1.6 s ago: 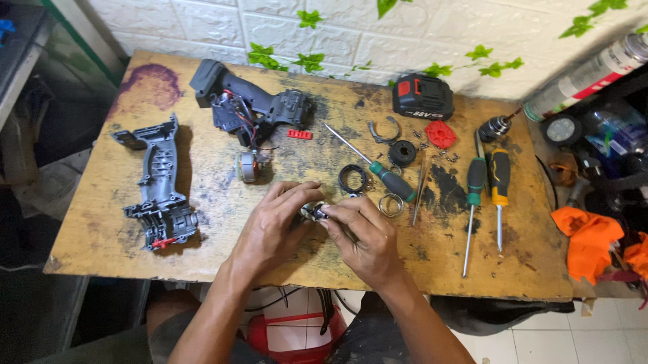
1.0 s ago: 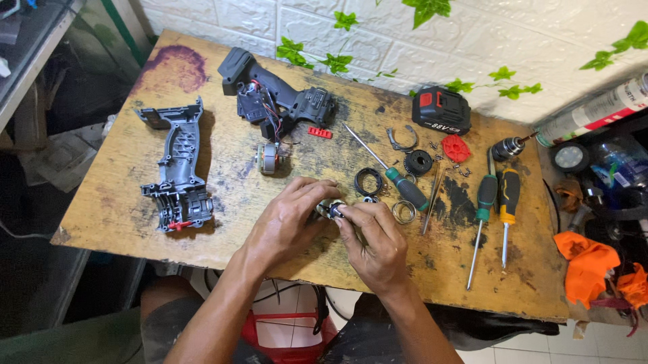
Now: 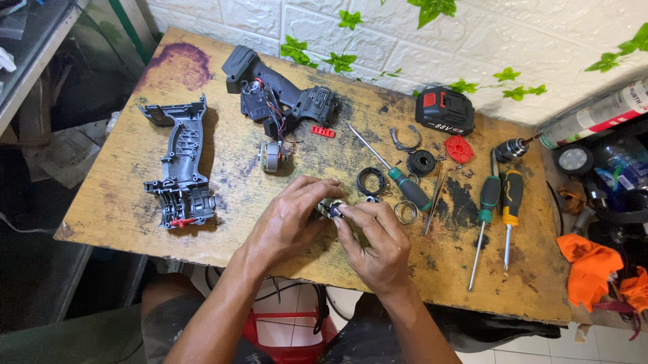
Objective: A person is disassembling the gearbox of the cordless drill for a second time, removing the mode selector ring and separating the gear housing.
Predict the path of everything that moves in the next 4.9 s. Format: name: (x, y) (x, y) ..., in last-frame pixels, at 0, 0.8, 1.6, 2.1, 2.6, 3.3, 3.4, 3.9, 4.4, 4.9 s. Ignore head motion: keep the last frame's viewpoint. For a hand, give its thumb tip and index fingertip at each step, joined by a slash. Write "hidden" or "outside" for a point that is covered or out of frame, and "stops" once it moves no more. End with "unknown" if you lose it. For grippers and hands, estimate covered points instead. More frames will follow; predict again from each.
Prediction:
steel spindle shaft: (338, 211) (340, 212) (372, 231) stops
small steel locking ring: (373, 201) (373, 201) (373, 201) (373, 201) (373, 201) (363, 199) (346, 205) (331, 201) (368, 195) (357, 209)
right hand: (339, 215)/(339, 207) (342, 216)/(339, 211) (378, 241)/(383, 231) (380, 239)/(385, 227) (383, 225)/(387, 214) (366, 202)/(359, 195) (352, 208)/(346, 199) (336, 210)/(332, 206) (376, 200)/(371, 194) (363, 220)/(363, 208)

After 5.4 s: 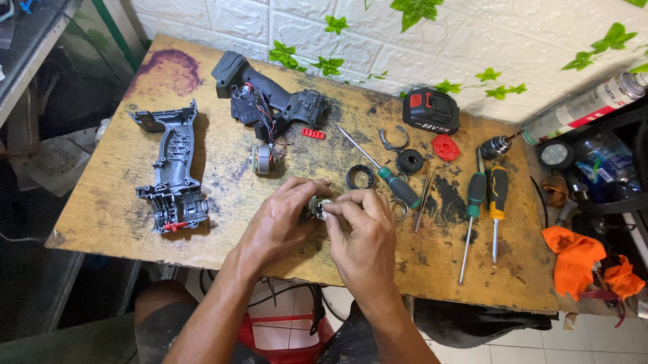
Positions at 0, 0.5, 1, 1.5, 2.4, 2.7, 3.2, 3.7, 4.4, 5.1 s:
small metal washer ring: (365, 200) (365, 200) (365, 200) (365, 200) (365, 200) (365, 200) (365, 199) (332, 219) (328, 211) hidden
right hand: (329, 215)/(326, 208) (333, 237)/(330, 218) (328, 230)/(325, 213) (330, 232)/(325, 211) (329, 229)/(325, 212) (399, 209)/(403, 198) (368, 206)/(366, 203) (336, 227)/(339, 216) (332, 222)/(330, 217) (319, 214)/(327, 213)

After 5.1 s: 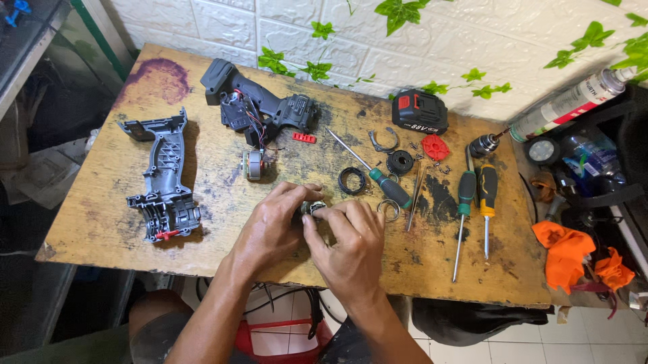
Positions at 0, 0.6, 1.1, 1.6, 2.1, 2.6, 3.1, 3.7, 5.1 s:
left hand: (305, 223)/(321, 199) (308, 226)/(321, 196) (307, 230)/(321, 198) (308, 224)/(319, 198) (308, 224)/(320, 198) (306, 225)/(322, 199) (309, 226)/(322, 199) (311, 223)/(322, 198) (322, 221)/(325, 194)
right hand: (308, 216)/(315, 214) (315, 221)/(316, 217) (309, 222)/(328, 209) (317, 219)/(324, 209) (321, 221)/(322, 205) (310, 221)/(317, 210) (315, 227)/(328, 213) (351, 230)/(356, 220) (282, 228)/(281, 233)

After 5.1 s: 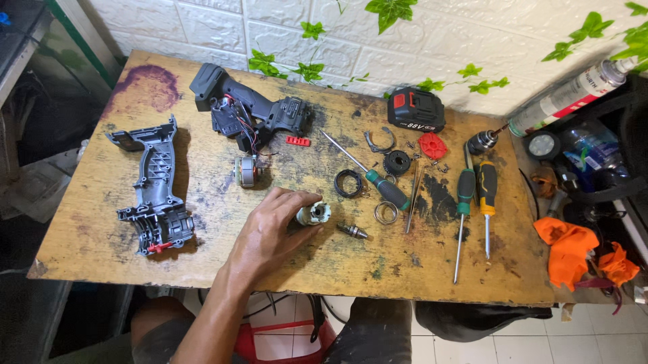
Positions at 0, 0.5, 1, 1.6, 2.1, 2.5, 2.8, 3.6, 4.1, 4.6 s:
steel spindle shaft: (352, 231) (352, 231) (352, 231) (355, 231) (362, 225) (345, 226) (336, 223) (346, 215) (350, 220) (347, 222)
left hand: (317, 228)/(319, 201) (319, 226)/(319, 198) (319, 229)/(320, 199) (317, 230)/(322, 202) (317, 229)/(323, 201) (318, 231)/(326, 203) (319, 230)/(325, 203) (318, 230)/(323, 202) (310, 233)/(320, 208) (303, 233)/(321, 213)

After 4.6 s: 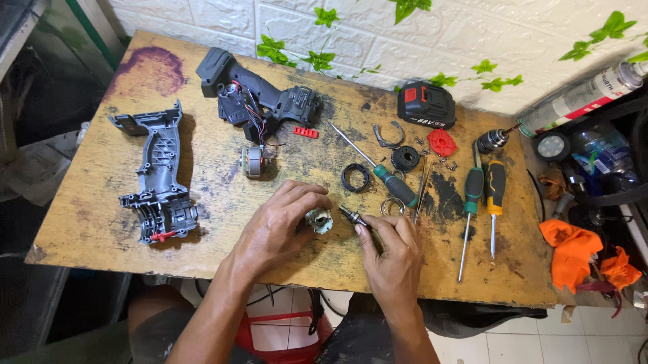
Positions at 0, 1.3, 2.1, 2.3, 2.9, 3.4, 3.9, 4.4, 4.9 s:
pale round gearbox housing: (318, 219) (318, 222) (311, 212) (312, 211) (324, 208) (323, 208) (324, 207) (315, 199) (312, 199)
steel spindle shaft: (354, 217) (354, 216) (354, 217) (354, 217) (355, 216) (340, 207) (365, 194) (412, 209) (417, 212)
left hand: (309, 228)/(329, 208) (298, 233)/(327, 213) (312, 225)/(322, 200) (313, 225)/(323, 200) (330, 225)/(331, 193) (328, 223)/(330, 193) (328, 223)/(328, 192) (327, 218)/(321, 180) (374, 204)/(378, 176)
right hand: (360, 228)/(364, 217) (361, 228)/(365, 215) (362, 230)/(366, 216) (362, 229)/(366, 216) (365, 226)/(370, 213) (347, 214)/(349, 200) (380, 206)/(381, 193) (425, 222)/(424, 214) (436, 225)/(428, 217)

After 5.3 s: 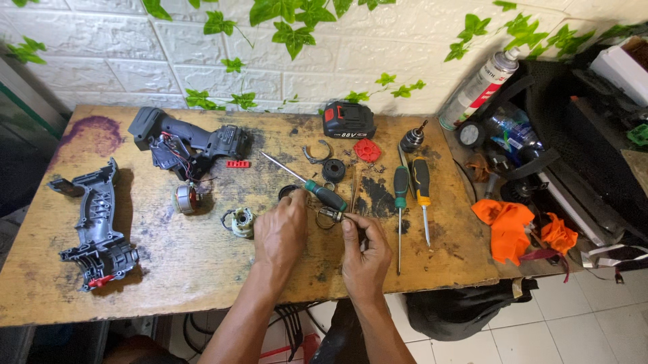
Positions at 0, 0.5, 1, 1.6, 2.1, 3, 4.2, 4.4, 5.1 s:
steel spindle shaft: (334, 214) (335, 213) (324, 218) (323, 224) (327, 223) (279, 223) (263, 229) stops
left hand: (295, 214)/(300, 196) (310, 211)/(312, 201) (308, 220)/(317, 206) (322, 234)/(322, 216) (301, 242)/(289, 208) (253, 243)/(246, 214) stops
right hand: (347, 225)/(345, 217) (350, 223)/(347, 215) (339, 225)/(335, 218) (337, 228)/(332, 222) (342, 227)/(334, 224) (293, 222)/(288, 218) (274, 234)/(275, 225) (273, 236)/(276, 224) (270, 237)/(269, 224)

